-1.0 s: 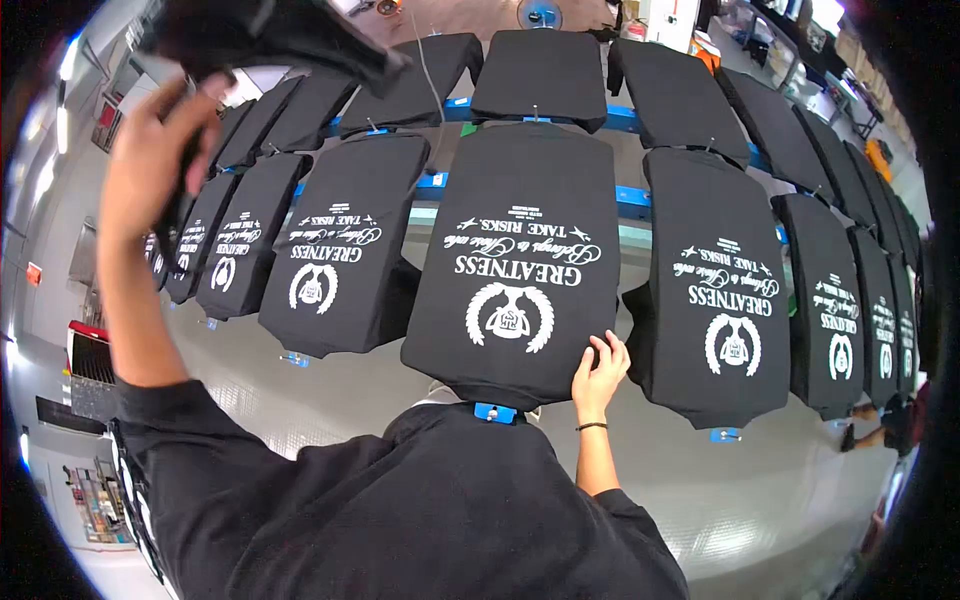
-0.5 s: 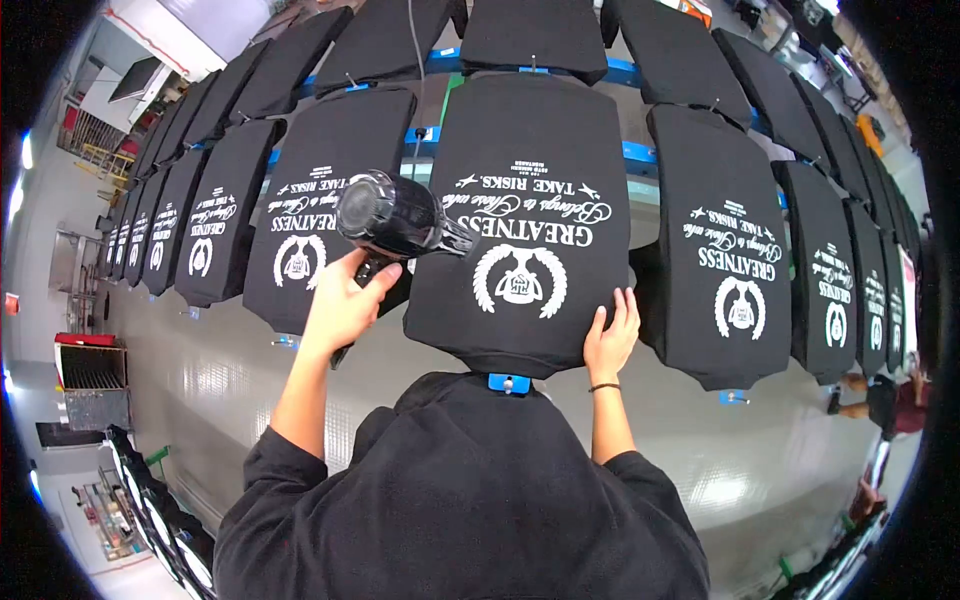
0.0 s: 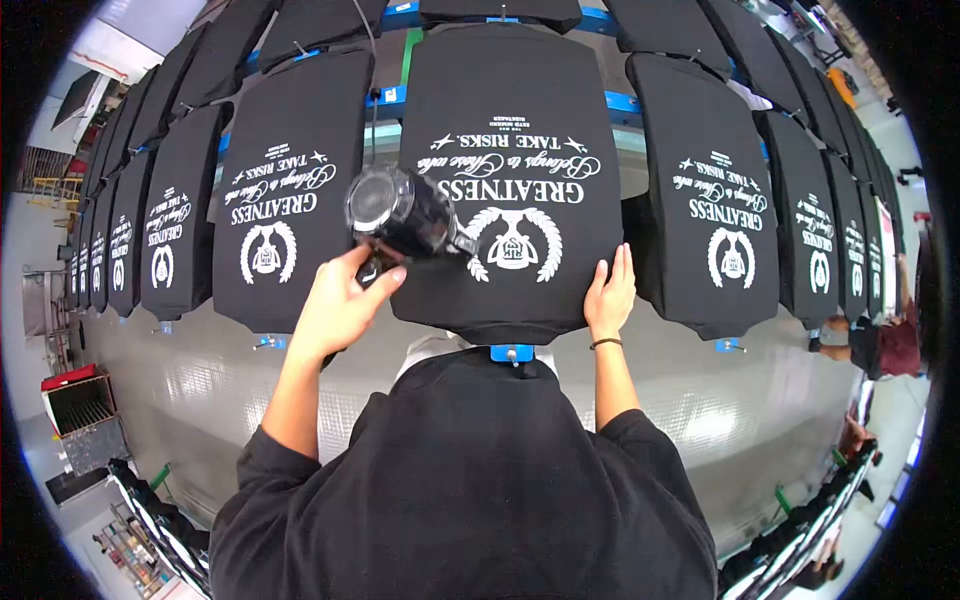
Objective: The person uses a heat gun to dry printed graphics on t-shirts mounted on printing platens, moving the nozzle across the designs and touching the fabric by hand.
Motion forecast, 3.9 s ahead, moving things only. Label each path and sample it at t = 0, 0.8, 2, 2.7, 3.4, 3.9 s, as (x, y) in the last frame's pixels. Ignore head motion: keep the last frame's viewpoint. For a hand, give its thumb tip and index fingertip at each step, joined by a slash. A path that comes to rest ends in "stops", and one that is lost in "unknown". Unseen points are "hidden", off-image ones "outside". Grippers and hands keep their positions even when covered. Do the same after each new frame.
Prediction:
black corded heat gun: (402, 217) (545, 231) (544, 175) (439, 198) (525, 213) (440, 142)
left hand: (401, 274)/(392, 267) (539, 288)/(519, 267) (543, 233)/(516, 220) (452, 258)/(426, 252) (509, 270)/(499, 245) (460, 195)/(437, 188)
right hand: (602, 264)/(622, 247) (623, 266)/(636, 242) (603, 254)/(610, 228) (574, 274)/(579, 244) (594, 247)/(603, 223) (609, 213)/(621, 186)

